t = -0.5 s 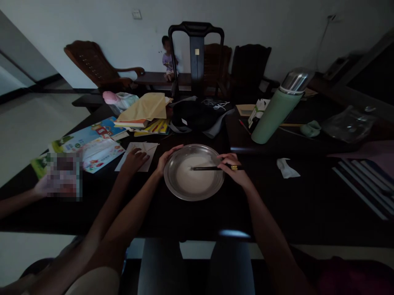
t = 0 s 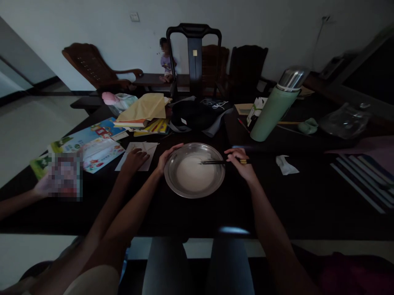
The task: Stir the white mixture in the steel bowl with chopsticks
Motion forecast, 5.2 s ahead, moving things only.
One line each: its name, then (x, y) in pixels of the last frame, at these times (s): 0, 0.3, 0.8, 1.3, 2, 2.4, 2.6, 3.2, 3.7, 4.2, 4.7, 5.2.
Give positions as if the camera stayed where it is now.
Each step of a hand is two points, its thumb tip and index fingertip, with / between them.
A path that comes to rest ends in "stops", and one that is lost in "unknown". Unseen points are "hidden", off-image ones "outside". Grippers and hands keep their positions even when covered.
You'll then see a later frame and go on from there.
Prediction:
pair of black chopsticks with gold ends: (224, 162) (215, 166) (226, 163) (221, 168) (224, 168) (219, 168) (218, 162) (226, 166) (222, 168) (216, 167) (215, 164) (224, 162)
left hand: (144, 158)/(154, 156) (143, 159)/(154, 156) (142, 158)/(152, 156) (144, 158)/(152, 156) (144, 158)/(154, 153) (144, 158)/(155, 155) (145, 158)/(155, 156) (145, 158)/(154, 157) (144, 158)/(154, 156) (146, 156)/(146, 161) (156, 149)/(155, 152) (175, 146)/(181, 147)

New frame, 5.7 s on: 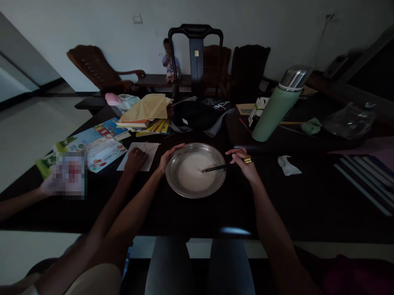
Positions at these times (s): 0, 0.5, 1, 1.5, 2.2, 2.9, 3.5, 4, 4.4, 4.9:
pair of black chopsticks with gold ends: (227, 166) (219, 169) (214, 165) (219, 163) (216, 168) (227, 164) (214, 167) (218, 163) (219, 163) (226, 164)
left hand: (149, 155)/(145, 159) (180, 145)/(187, 145) (157, 149)/(162, 152) (153, 149)/(157, 152) (179, 143)/(186, 143) (165, 149)/(168, 152) (173, 149)/(180, 146) (176, 149)/(184, 145) (176, 148)/(185, 146) (152, 152)/(148, 154)
right hand: (231, 155)/(229, 165) (224, 159)/(223, 167) (220, 160)/(221, 165) (223, 158)/(224, 164) (222, 160)/(222, 167) (229, 155)/(228, 164) (220, 161)/(221, 166) (224, 158)/(224, 163) (224, 157)/(223, 163) (230, 155)/(228, 164)

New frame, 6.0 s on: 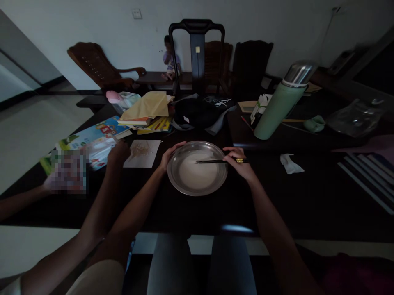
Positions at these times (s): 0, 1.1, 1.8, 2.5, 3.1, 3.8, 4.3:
pair of black chopsticks with gold ends: (220, 161) (216, 166) (225, 165) (227, 162) (215, 166) (228, 166) (219, 168)
left hand: (177, 146)/(185, 143) (163, 143)/(170, 141) (177, 146)/(185, 143) (147, 134)/(161, 132) (175, 145)/(183, 141) stops

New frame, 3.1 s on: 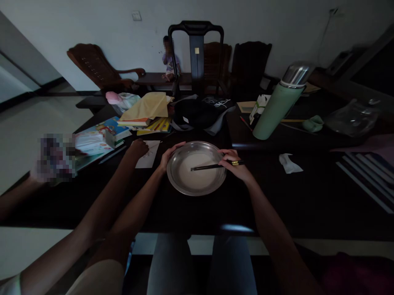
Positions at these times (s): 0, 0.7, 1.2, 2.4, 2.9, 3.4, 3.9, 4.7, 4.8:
pair of black chopsticks with gold ends: (215, 166) (227, 166) (219, 168) (221, 167) (216, 165) (223, 163) (226, 165) (226, 165) (219, 167)
left hand: (174, 145)/(183, 142) (176, 146)/(185, 143) (176, 146)/(185, 144) (178, 148)/(186, 145) (142, 135)/(138, 136) (146, 139)/(150, 135) (160, 144)/(163, 142) (154, 144)/(155, 142) (166, 146)/(171, 142)
right hand: (221, 160)/(223, 165) (232, 153)/(229, 164) (224, 159)/(223, 166) (226, 158)/(225, 166) (222, 159)/(223, 164) (228, 154)/(225, 162) (230, 153)/(227, 163) (231, 153)/(229, 164) (224, 158)/(224, 166)

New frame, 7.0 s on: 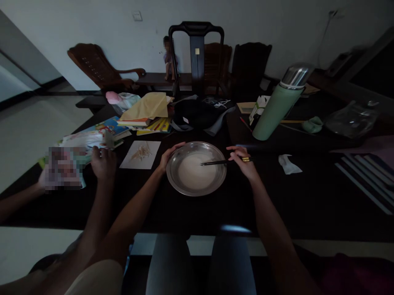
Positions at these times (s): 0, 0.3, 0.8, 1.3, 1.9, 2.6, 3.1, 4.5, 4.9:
pair of black chopsticks with gold ends: (225, 162) (216, 163) (227, 161) (223, 167) (221, 162) (215, 164) (225, 161) (218, 167) (216, 166)
left hand: (118, 146)/(136, 149) (119, 147)/(135, 149) (179, 145)/(184, 143) (176, 147)/(184, 145) (175, 147)/(184, 145) (175, 145)/(183, 144) (175, 147)/(183, 144) (176, 145)/(183, 142) (173, 143)/(179, 142)
right hand: (229, 153)/(227, 162) (222, 158)/(223, 164) (231, 153)/(229, 161) (228, 156)/(226, 165) (226, 155)/(225, 162) (221, 160)/(222, 164) (229, 154)/(227, 161) (224, 157)/(223, 165) (223, 158)/(222, 165)

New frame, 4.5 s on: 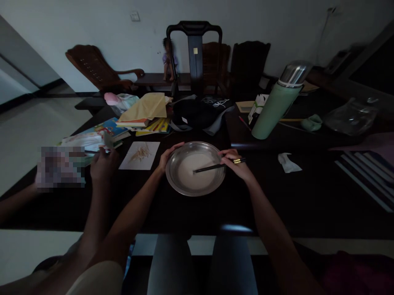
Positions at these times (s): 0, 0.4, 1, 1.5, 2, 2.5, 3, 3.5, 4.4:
pair of black chopsticks with gold ends: (217, 166) (216, 166) (226, 162) (223, 166) (216, 164) (223, 162) (227, 163) (218, 167) (217, 162)
left hand: (175, 145)/(182, 142) (172, 143)/(178, 142) (158, 124)/(166, 126) (153, 131)/(164, 136) (175, 147)/(183, 144) (175, 147)/(184, 144) (175, 147)/(184, 144) (175, 146)/(183, 145) (177, 143)/(186, 142)
right hand: (224, 157)/(223, 164) (222, 158)/(222, 164) (230, 152)/(228, 161) (229, 153)/(227, 164) (223, 157)/(222, 163) (228, 154)/(226, 161) (232, 152)/(229, 162) (224, 157)/(223, 165) (223, 157)/(223, 162)

